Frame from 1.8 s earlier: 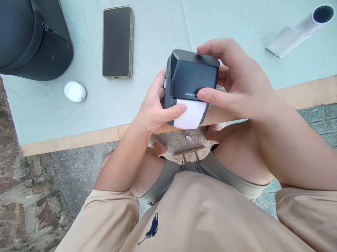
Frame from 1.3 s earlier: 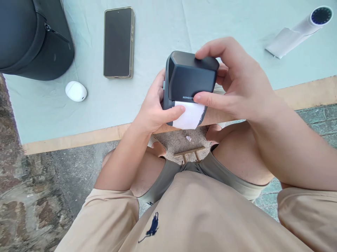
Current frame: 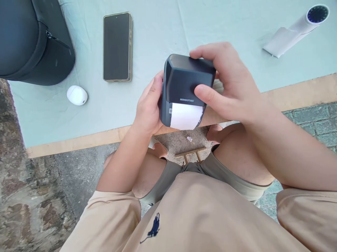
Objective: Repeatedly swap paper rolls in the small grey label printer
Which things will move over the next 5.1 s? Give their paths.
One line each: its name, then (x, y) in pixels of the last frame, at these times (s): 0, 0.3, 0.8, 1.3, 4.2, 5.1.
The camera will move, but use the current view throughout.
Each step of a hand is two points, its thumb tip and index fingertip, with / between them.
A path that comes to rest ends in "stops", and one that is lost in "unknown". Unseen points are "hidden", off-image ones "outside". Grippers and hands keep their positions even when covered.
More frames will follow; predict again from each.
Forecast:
small grey label printer: (186, 91) (185, 90) (188, 85) (188, 86) (184, 88) (183, 92)
white paper roll with narrow core: (186, 116) (183, 116) (189, 83) (190, 87) hidden (247, 51)
white paper roll with wide black core: (305, 25) (305, 25) (305, 25) (305, 25) (203, 72) (188, 78)
left hand: (160, 74)/(180, 74) (160, 72)/(177, 76) (171, 80)/(176, 64) (179, 85)/(183, 67) (176, 80)/(174, 61) (171, 80)/(172, 62)
right hand: (194, 90)/(187, 59) (190, 108)/(181, 63) (220, 63)/(212, 57) (197, 86)/(195, 74) (194, 86)/(200, 59) (197, 83)/(193, 79)

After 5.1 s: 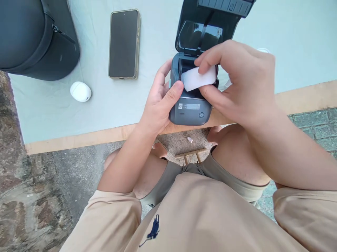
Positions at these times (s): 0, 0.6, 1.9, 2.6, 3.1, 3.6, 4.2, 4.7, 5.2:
small grey label printer: (192, 91) (191, 91) (191, 94) (191, 91) (193, 87) (199, 88) (195, 87) stops
white paper roll with wide black core: (199, 77) (201, 75) (204, 82) (197, 80) (196, 90) (199, 96) (192, 114) stops
left hand: (182, 78)/(182, 61) (182, 79)/(181, 61) (177, 79)/(181, 60) (177, 77)/(179, 60) (190, 93)/(180, 60) (193, 103)/(184, 62) (186, 88)/(183, 66) (182, 80)/(188, 65) (167, 67)/(190, 70)
right hand: (206, 83)/(204, 78) (211, 78)/(209, 80) (197, 94)/(206, 80) (198, 90)/(209, 87) (199, 102)/(205, 94) (237, 72)/(237, 25) (206, 99)/(202, 72) (202, 101)/(200, 64) (200, 109)/(200, 65)

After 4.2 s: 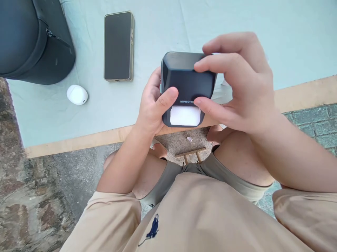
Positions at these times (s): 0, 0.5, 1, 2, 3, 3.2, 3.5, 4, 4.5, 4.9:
small grey label printer: (187, 88) (187, 89) (187, 89) (189, 89) (189, 86) (191, 87) (191, 86) (190, 87) (184, 82) (181, 80)
white paper roll with narrow core: (249, 62) (249, 62) (249, 62) (249, 62) (249, 62) (249, 62) (249, 62) (257, 43) (242, 49) (227, 54)
white paper roll with wide black core: (185, 115) (185, 116) (185, 114) (191, 90) (294, 33) (309, 28) stops
left hand: (178, 89)/(176, 67) (173, 82)/(180, 66) (159, 69)/(182, 71) (174, 76)/(188, 74) (171, 71)/(185, 72) (173, 70)/(186, 72) (173, 71)/(187, 70) (173, 70)/(191, 69) (164, 69)/(176, 70) (158, 68)/(170, 69)
right hand: (199, 100)/(192, 73) (195, 102)/(191, 65) (193, 110)/(190, 67) (199, 92)/(189, 76) (270, 61)/(299, 14) (291, 45)/outside (230, 69)/(246, 30) (253, 56)/(282, 3) (236, 59)/(258, 23) (230, 47)/(234, 41)

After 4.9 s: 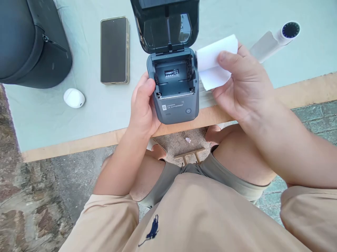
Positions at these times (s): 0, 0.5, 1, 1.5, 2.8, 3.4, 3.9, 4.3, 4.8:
small grey label printer: (174, 83) (175, 85) (183, 87) (186, 93) (184, 90) (185, 90) (188, 91) stops
white paper roll with narrow core: (217, 57) (240, 37) (223, 52) (196, 74) (184, 93) (187, 97) (190, 101) (189, 112) (188, 115)
left hand: (151, 72)/(164, 72) (155, 72)/(165, 74) (163, 75)/(176, 71) (168, 82)/(183, 75) (184, 96)/(178, 76) (185, 102)/(180, 75) (183, 121)/(178, 69) (182, 120)/(177, 76) (181, 120)/(177, 73)
right hand: (218, 52)/(224, 45) (241, 51)/(229, 37) (225, 67)/(229, 20) (202, 80)/(197, 77) (192, 103)/(195, 86) (192, 108)/(196, 86) (219, 69)/outside (199, 100)/(197, 78) (201, 104)/(196, 87)

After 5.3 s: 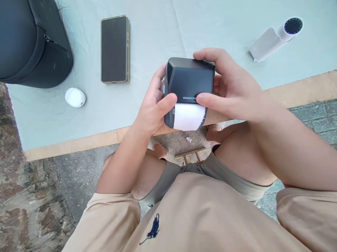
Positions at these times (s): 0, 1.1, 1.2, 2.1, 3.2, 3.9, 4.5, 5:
small grey label printer: (189, 92) (187, 92) (185, 91) (183, 87) (187, 92) (181, 83) stops
white paper roll with narrow core: hidden (187, 117) (186, 115) hidden (190, 93) (247, 45) (213, 71) (213, 71)
white paper roll with wide black core: (283, 34) (283, 34) (283, 34) (283, 34) (283, 34) (283, 34) (283, 34) (289, 27)
right hand: (195, 101)/(191, 59) (199, 89)/(193, 61) (198, 93)/(192, 57) (194, 100)/(195, 49) (195, 92)/(185, 78) (238, 55)/(237, 44) (228, 74)/(241, 26) (265, 53)/outside

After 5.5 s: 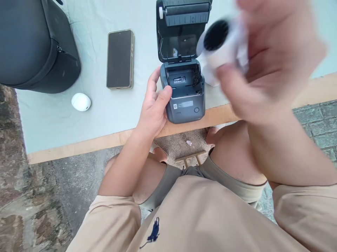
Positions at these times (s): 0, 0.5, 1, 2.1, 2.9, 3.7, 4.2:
small grey label printer: (183, 88) (179, 92) (182, 90) (180, 95) (178, 92) (178, 87) (179, 89)
white paper roll with wide black core: (222, 43) (177, 85) (181, 95) (183, 117) (177, 115) (180, 88) (211, 51)
left hand: (168, 85)/(164, 68) (167, 88)/(161, 71) (181, 104)/(162, 68) (172, 90)/(175, 77) (150, 77)/(172, 77) (164, 82)/(175, 80) (164, 81)/(176, 84)
right hand: (225, 65)/(219, 17) (189, 80)/(184, 83) (193, 95)/(193, 76) (186, 97)/(181, 77) (182, 107)/(181, 75) (193, 82)/(179, 63) (214, 70)/(206, 27)

